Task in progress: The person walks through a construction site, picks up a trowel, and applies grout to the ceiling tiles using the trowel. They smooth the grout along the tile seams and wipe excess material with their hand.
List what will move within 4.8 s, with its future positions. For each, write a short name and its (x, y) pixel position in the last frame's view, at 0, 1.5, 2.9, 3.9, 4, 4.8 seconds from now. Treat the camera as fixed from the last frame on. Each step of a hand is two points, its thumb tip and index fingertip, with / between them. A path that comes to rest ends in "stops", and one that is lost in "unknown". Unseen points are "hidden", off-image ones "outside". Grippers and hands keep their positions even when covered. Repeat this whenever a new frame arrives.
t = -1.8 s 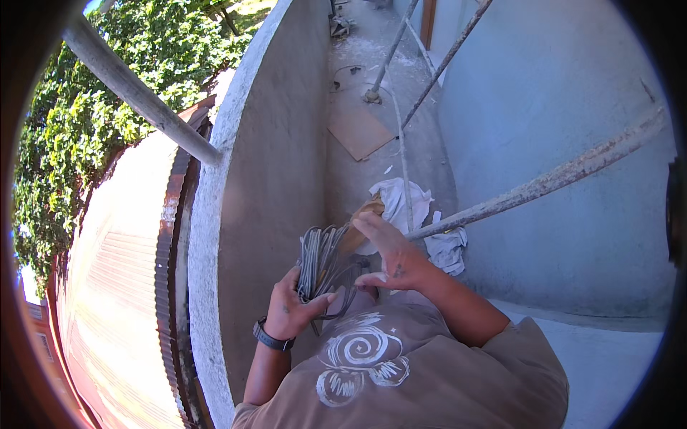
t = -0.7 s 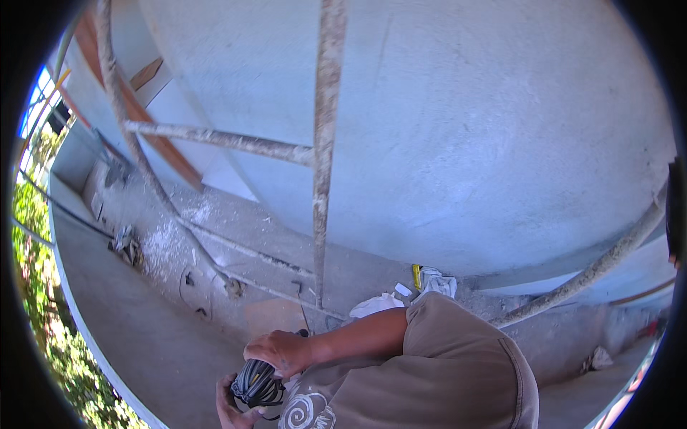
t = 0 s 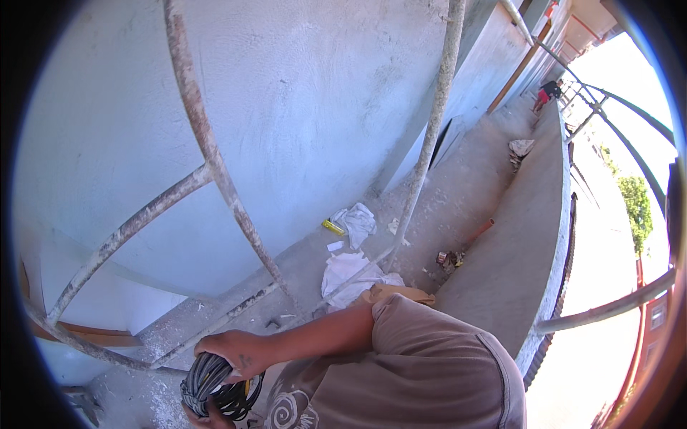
coiled gray extension cord: (220, 388) (206, 402) (108, 417) (105, 265) (104, 258) (98, 232)
left hand: (209, 396)/(189, 389) (188, 418)/(187, 418) unknown
right hand: (232, 380)/(203, 353) (191, 401)/(178, 388) unknown

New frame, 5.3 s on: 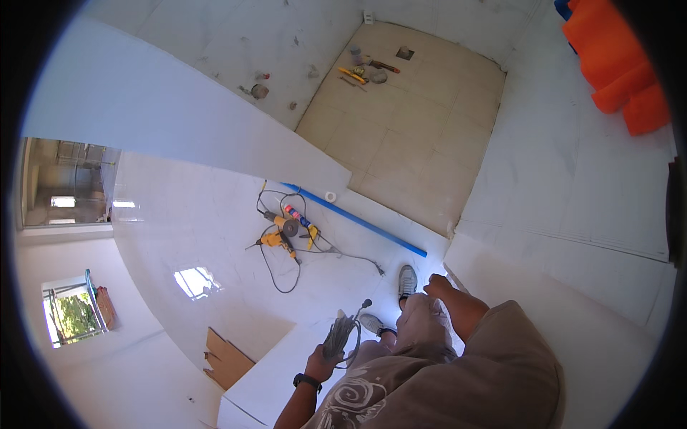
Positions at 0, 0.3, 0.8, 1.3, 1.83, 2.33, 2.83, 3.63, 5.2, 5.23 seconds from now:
coiled gray extension cord: (340, 340) (333, 320) (296, 282) (348, 240) (348, 240) (348, 240) (348, 240) (348, 240) hidden hidden
left hand: (343, 356)/(328, 349) (328, 331)/(319, 330) (296, 288)/(288, 290) (335, 277)/(332, 269) (362, 307)/(362, 290) outside (552, 420)/(555, 423) (507, 395)/(498, 386) (612, 211)/(603, 200) (614, 205)/(606, 194)
right hand: (424, 288)/(430, 283) (418, 291)/(424, 283) (434, 314)/(443, 308) (423, 362)/(435, 359) (413, 391)/(415, 391) (400, 412)/(401, 412) (398, 399)/(397, 398) (506, 386)/(507, 384) (632, 170)/(628, 169) (634, 164)/(631, 163)

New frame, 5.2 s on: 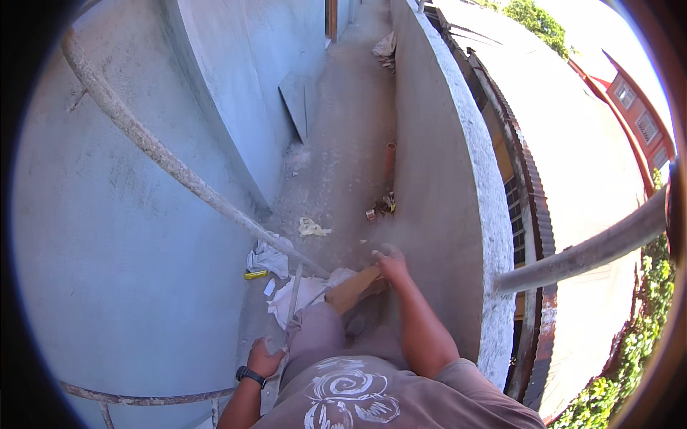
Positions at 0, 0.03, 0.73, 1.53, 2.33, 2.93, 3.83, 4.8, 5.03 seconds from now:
left hand: (284, 351)/(269, 339) (285, 343)/(270, 331) (319, 184)/(308, 186) (304, 114)/(294, 121) (321, 53)/(315, 57) (333, 40)/(328, 44) (340, 18)/(336, 21) (351, 5)/(349, 7) (353, 6)/(350, 8)
right hand: (373, 254)/(381, 250) (373, 245)/(381, 240) (394, 134)/(399, 135) (389, 109)/(394, 118) (390, 95)/(391, 98) (390, 53)/(391, 55) (384, 32)/(386, 35) (384, 13)/(385, 15) (386, 11)/(387, 13)

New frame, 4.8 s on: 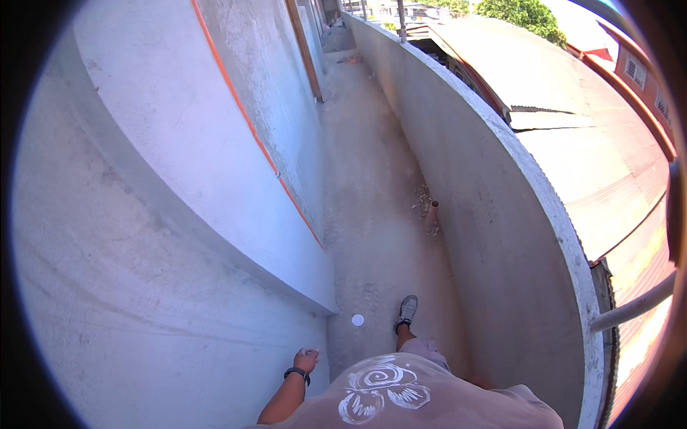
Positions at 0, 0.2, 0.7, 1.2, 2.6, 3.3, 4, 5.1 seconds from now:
left hand: (318, 352)/(314, 354) (327, 335)/(319, 336) (336, 235)/(329, 238) (323, 150)/(318, 156) (329, 85)/(329, 88) (322, 61)/(320, 64) (329, 56)/(329, 57) (325, 37)/(323, 39)
right hand: (462, 380)/(464, 384) (459, 315)/(463, 321) (430, 196)/(432, 196) (414, 155)/(416, 159) (370, 67)/(372, 69) (364, 62)/(367, 64) (358, 45)/(360, 46) (347, 41)/(349, 43)

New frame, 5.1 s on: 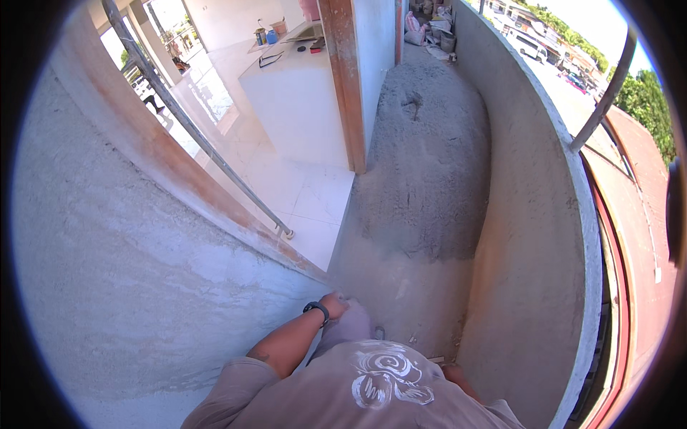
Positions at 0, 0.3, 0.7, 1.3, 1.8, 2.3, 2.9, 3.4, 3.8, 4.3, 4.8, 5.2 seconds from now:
left hand: (350, 307)/(340, 298) (371, 250)/(362, 246) (338, 210)/(329, 214) (281, 198)/(281, 201) (237, 181)/(236, 186) (214, 197)/(213, 200) (183, 148)/(183, 151) (199, 124)/(198, 128) (212, 92)/(211, 97) (201, 91)/(200, 96) (216, 97)/(218, 101) (167, 108)/(167, 113)
right hand: (437, 372)/(439, 371) (446, 323)/(447, 325) (444, 266)/(444, 271) (373, 185)/(379, 185) (269, 87)/(272, 92) (238, 73)/(244, 70) (264, 71)/(274, 59) (267, 75)/(278, 65) (269, 62)/(277, 58) (258, 62)/(262, 62) (225, 67)/(226, 67) (204, 79)/(205, 79)

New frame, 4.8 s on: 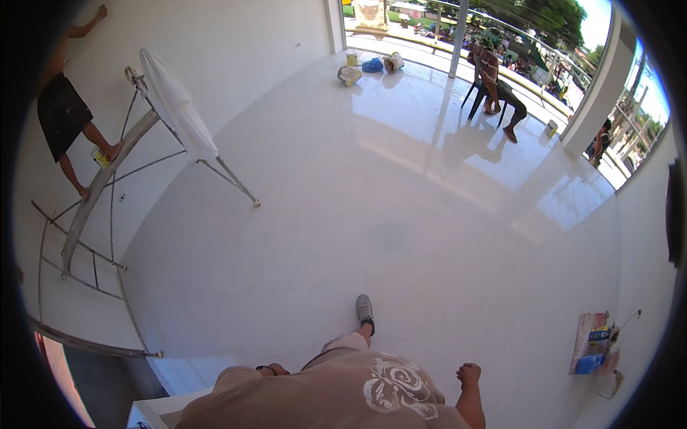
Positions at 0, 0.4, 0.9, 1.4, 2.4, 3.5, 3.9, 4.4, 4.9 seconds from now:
left hand: (292, 367)/(282, 368) (328, 233)/(322, 234) (319, 236)/(314, 244) (307, 153)/(304, 160) (291, 88)/(289, 91) (296, 48)/(294, 50) (281, 45)/(278, 47) (288, 44)/(285, 45) (287, 44)/(284, 45)
right hand: (459, 368)/(459, 367) (446, 312)/(449, 312) (421, 172)/(424, 174) (399, 134)/(404, 139) (354, 69)/(358, 72) (344, 49)/(347, 53) (350, 61)/(352, 64) (355, 72)/(357, 75) (353, 71)/(356, 74)

